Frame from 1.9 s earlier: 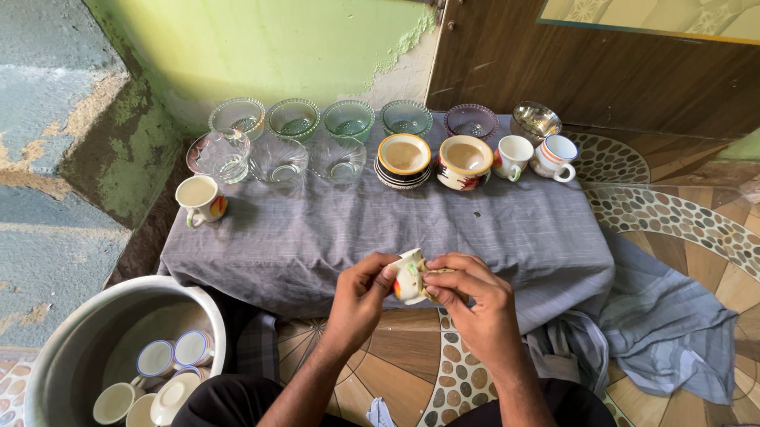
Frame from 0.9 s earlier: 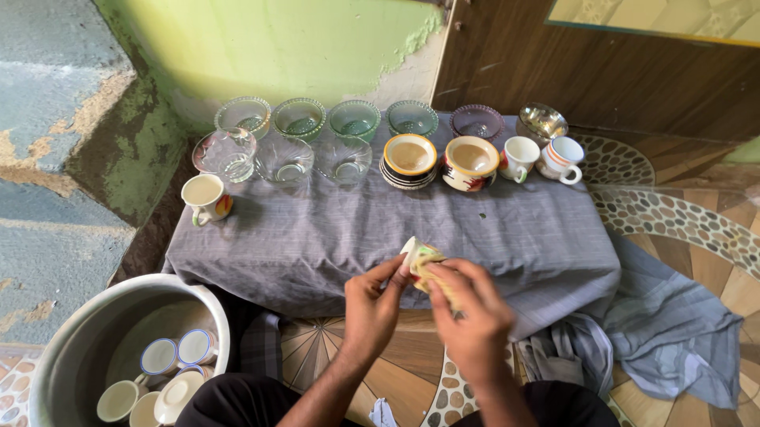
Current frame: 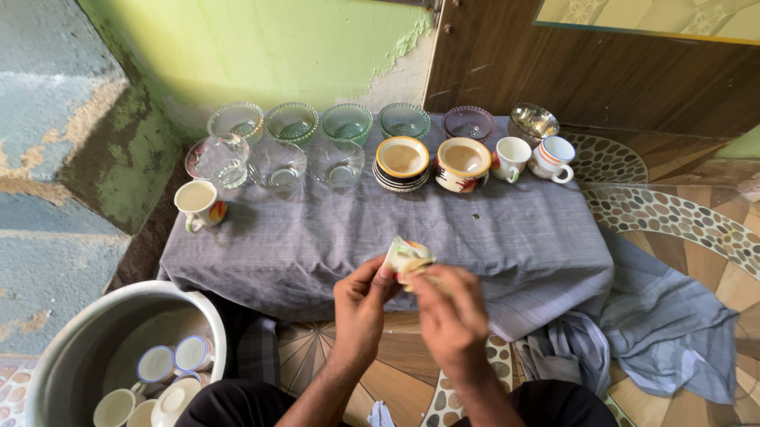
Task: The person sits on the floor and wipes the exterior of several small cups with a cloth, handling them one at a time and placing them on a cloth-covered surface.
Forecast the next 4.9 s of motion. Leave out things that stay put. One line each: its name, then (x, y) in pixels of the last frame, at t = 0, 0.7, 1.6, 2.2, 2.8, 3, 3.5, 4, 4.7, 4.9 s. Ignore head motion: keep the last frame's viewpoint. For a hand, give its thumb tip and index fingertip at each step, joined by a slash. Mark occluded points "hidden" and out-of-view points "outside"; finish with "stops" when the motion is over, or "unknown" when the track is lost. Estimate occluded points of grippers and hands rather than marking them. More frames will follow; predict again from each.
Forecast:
small white cup with red and yellow flower: (405, 257) (417, 287) (396, 261) (415, 254) (408, 245) (417, 254) (416, 253) (407, 255) (417, 257) (414, 251)
small tan wiping cloth: (418, 267) (449, 284) (434, 277) (448, 249) (432, 265) (451, 246) (451, 250) (434, 263) (448, 261) (403, 290)
left hand: (389, 267)/(402, 256) (397, 272)/(414, 277) (388, 268)/(401, 246) (391, 263)/(411, 256) (400, 262)/(411, 263) (405, 267)/(417, 269) (390, 260)/(405, 260) (401, 265)/(410, 268) (405, 269)/(413, 278) (394, 266)/(411, 271)
right hand: (422, 284)/(416, 270) (445, 283)/(439, 279) (431, 298)/(434, 260) (447, 263)/(446, 236) (434, 281)/(437, 254) (450, 267)/(450, 238) (450, 270)/(464, 233) (436, 277)/(441, 254) (445, 278)/(445, 246) (413, 298)/(409, 272)

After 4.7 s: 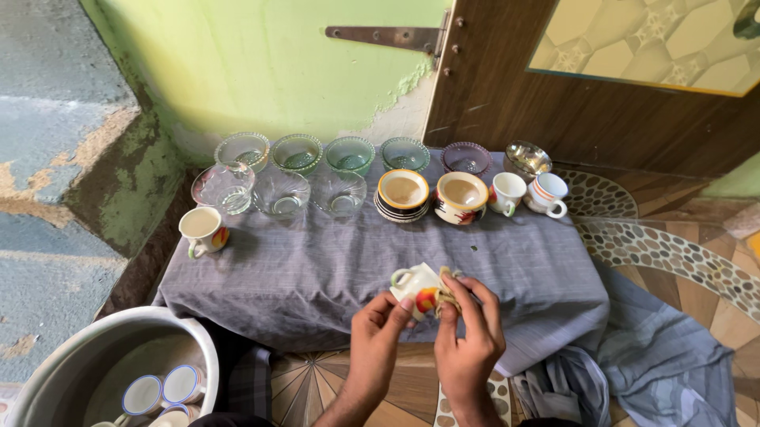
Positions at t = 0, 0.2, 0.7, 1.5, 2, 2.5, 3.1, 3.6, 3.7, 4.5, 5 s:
small white cup with red and yellow flower: (418, 288) (415, 283) (430, 274) (428, 288) (439, 302) (430, 305) (430, 319) (387, 303) (387, 305) (394, 309) (418, 310)
small tan wiping cloth: (448, 293) (404, 321) (425, 303) (444, 295) (472, 293) (471, 304) (451, 297) (405, 317) (404, 317) (422, 315) (446, 301)
left hand: (406, 300)/(414, 310) (396, 297)/(412, 302) (399, 313)/(428, 286) (431, 332)/(425, 288) (427, 314)/(428, 296) (417, 307)/(424, 300) (408, 301)/(421, 308) (376, 281)/(388, 288) (377, 283)/(387, 290) (385, 285)/(389, 296) (405, 291)/(414, 300)
right hand: (444, 310)/(445, 279) (414, 329)/(412, 303) (435, 315)/(431, 291) (442, 312)/(432, 289) (470, 301)/(470, 281) (473, 289)/(465, 276) (453, 297)/(445, 281) (408, 323)/(406, 311) (410, 326)/(406, 310) (424, 309)/(423, 295) (446, 305)/(445, 292)

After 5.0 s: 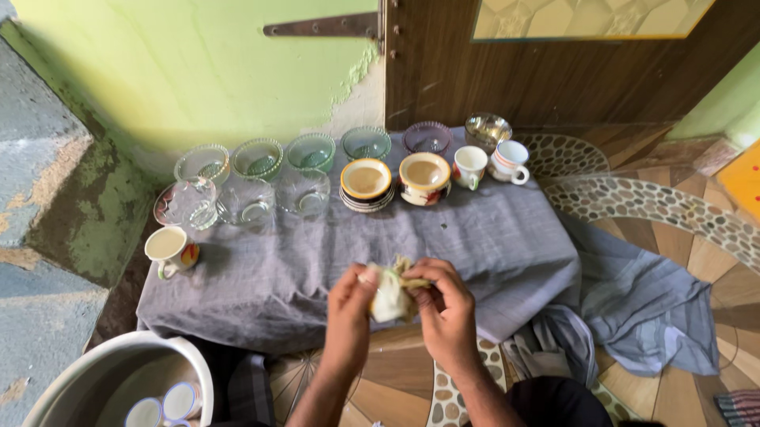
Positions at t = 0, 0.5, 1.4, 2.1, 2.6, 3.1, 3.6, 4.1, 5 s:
small white cup with red and yellow flower: (387, 294) (379, 291) (370, 301) (398, 270) (376, 260) (381, 261) (383, 266) (389, 265) (410, 267)
small tan wiping cloth: (411, 282) (408, 299) (388, 286) (422, 287) (400, 280) (390, 294) (395, 291) (403, 284) (447, 268)
left hand: (372, 278)/(382, 285) (355, 269)/(379, 273) (355, 281)/(376, 274) (372, 279)/(395, 270) (351, 272)/(371, 267) (362, 275)/(378, 272) (367, 274)/(385, 270) (371, 274)/(390, 272) (364, 298)/(414, 269)
right hand: (412, 286)/(409, 274) (413, 293)/(406, 286) (397, 298)/(391, 284) (427, 290)/(435, 275) (396, 299)/(400, 279) (394, 300)/(397, 286) (401, 296)/(402, 282) (406, 296)/(403, 279) (443, 282)/(436, 264)

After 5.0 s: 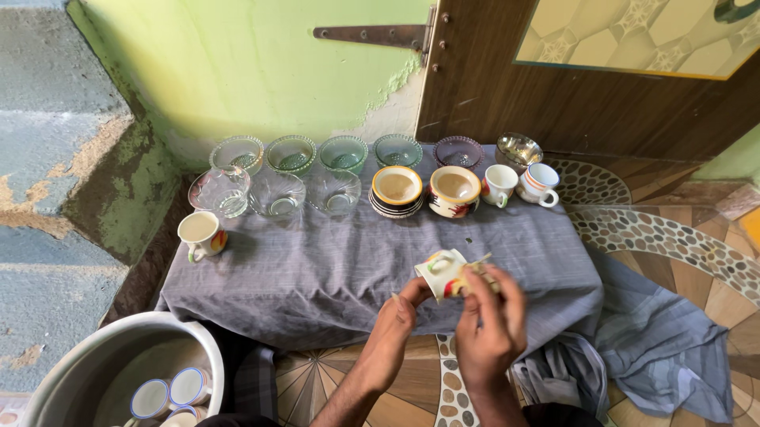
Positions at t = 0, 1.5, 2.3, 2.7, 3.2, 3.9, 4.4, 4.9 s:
small white cup with red and yellow flower: (443, 274) (435, 269) (413, 288) (414, 289) (410, 289) (406, 280) stops
small tan wiping cloth: (477, 279) (461, 277) (445, 284) (447, 291) (434, 310) (422, 296) (424, 297) (410, 303)
left hand: (400, 300)/(443, 277) (419, 309)/(433, 271) (400, 280)/(412, 289) (401, 280)/(412, 290) (400, 282)/(412, 291) (377, 273)/(404, 276) (382, 278)/(406, 278) (397, 283)/(412, 275)
right hand: (471, 293)/(467, 273) (462, 290)/(458, 274) (449, 292)/(446, 278) (452, 290)/(446, 282) (438, 306)/(433, 299) (422, 307)/(426, 298) (425, 309)/(431, 298) (415, 307)/(418, 292)

